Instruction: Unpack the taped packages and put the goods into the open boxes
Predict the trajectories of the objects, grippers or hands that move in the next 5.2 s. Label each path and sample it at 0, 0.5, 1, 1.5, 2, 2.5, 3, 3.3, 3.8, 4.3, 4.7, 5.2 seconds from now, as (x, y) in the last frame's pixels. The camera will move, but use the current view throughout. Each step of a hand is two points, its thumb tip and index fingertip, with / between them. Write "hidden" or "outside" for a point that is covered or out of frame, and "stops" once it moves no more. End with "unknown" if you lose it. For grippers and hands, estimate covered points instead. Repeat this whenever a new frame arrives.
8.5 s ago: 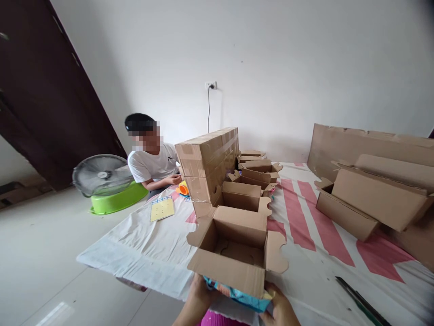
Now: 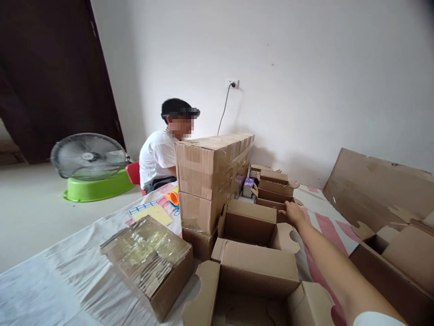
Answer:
open cardboard box with tabbed flaps: (256, 294) (260, 305) outside (265, 291) (255, 273) (260, 262) stops
blue snack packet: hidden hidden outside outside outside (249, 307) stops
small taped cardboard package: (149, 263) (149, 263) (149, 263) (149, 263) (149, 263) (149, 263) (149, 263) (158, 288) outside outside outside outside
right hand: (281, 210)/(283, 206) (290, 213)/(292, 204) outside outside outside/(277, 311) outside/(281, 312) outside outside outside outside outside outside

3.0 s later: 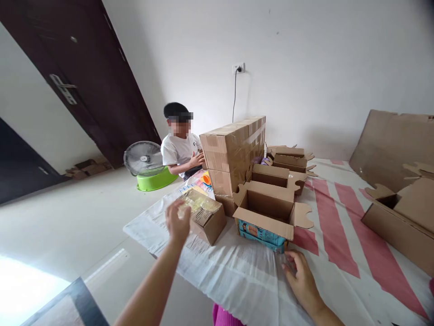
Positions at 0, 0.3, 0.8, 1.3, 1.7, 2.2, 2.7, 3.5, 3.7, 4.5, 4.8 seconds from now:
small taped cardboard package: (203, 216) (206, 227) (272, 277) (320, 296) (324, 303) (316, 302) (319, 305) (322, 303) (325, 303) (344, 309) (341, 310)
green utility knife: outside outside outside outside outside (380, 291) (392, 295) (421, 324) outside outside outside
left hand: (190, 207)/(185, 203) (193, 208)/(190, 206) (240, 271)/(232, 252) (286, 288)/(275, 273) (283, 293)/(283, 282) (283, 296)/(284, 290) (284, 299)/(286, 292) (294, 299)/(297, 293) (293, 299)/(296, 291) (310, 292)/(315, 276) (310, 296)/(316, 283)
right hand: (285, 262)/(284, 254) (287, 263)/(285, 255) (323, 275)/(306, 259) outside outside/(407, 322) (339, 287)/(307, 266) (339, 299)/(321, 289) (350, 313)/(324, 288) (370, 324)/(335, 292) (397, 316)/(383, 306) (386, 305)/(376, 306)

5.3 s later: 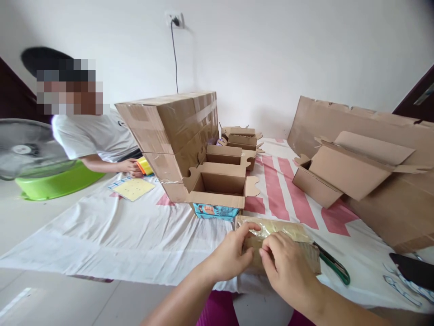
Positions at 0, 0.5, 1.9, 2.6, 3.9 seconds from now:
left hand: (248, 255)/(260, 231) (254, 256)/(262, 238) (255, 248)/(262, 233) stops
right hand: (266, 248)/(266, 258) (297, 233)/(305, 236) (292, 245)/(290, 249) (299, 235)/(302, 237) (320, 270)/(317, 278)

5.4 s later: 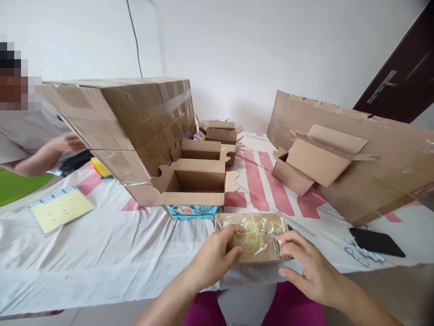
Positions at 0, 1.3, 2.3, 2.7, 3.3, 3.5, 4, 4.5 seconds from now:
small taped cardboard package: (254, 238) (257, 244) (256, 249) stops
left hand: (235, 248)/(243, 233) (266, 290)/(267, 282) (227, 228)/(235, 224) (231, 227)/(238, 220) (232, 227)/(241, 217) stops
right hand: (283, 267)/(283, 260) (297, 250)/(300, 254) (256, 208)/(255, 212) (257, 217)/(255, 215) (262, 215)/(251, 214) (262, 216)/(254, 219) (264, 231)/(253, 224) (264, 219)/(261, 219)

